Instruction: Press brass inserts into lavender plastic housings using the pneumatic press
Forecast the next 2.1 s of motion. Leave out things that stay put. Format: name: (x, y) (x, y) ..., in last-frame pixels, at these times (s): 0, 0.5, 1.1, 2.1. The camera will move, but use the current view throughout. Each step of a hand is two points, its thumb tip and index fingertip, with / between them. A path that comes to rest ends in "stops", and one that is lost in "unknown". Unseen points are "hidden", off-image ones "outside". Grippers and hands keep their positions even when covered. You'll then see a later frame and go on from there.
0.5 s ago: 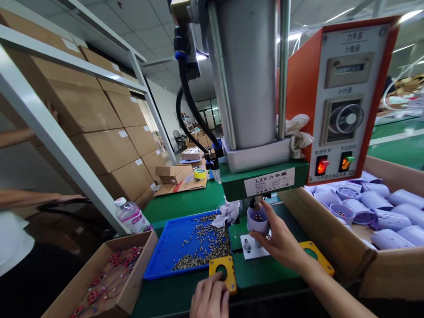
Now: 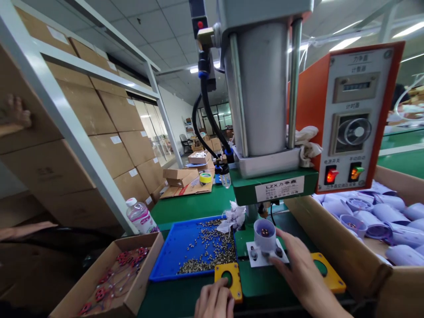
right hand: (276, 257)/(276, 234) (297, 264)/(296, 242) (261, 241)/(264, 211) (316, 279)/(311, 264)

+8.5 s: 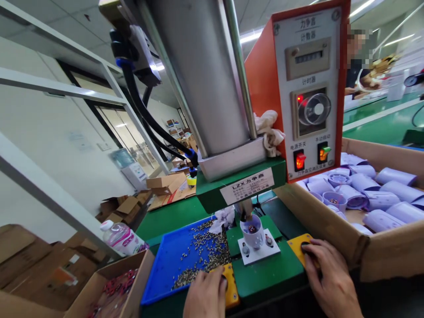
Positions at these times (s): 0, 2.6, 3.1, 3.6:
lavender plastic housing: hidden (299, 188) (248, 224) (254, 223)
right hand: (306, 260)/(303, 250) (295, 183)/(291, 169) (245, 233)/(241, 217) (249, 229)/(250, 210)

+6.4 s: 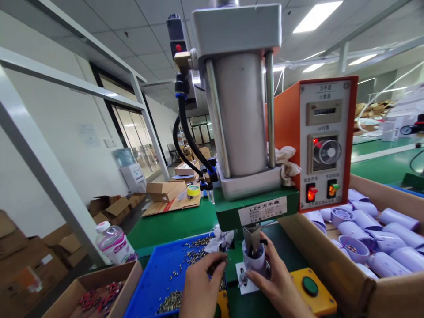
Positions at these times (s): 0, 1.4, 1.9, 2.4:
left hand: (222, 264)/(228, 259) outside/(226, 306) (219, 275)/(220, 275) (216, 281)/(223, 285)
right hand: (254, 270)/(258, 234) (318, 309)/(310, 288) (314, 304)/(307, 283) (288, 268)/(283, 248)

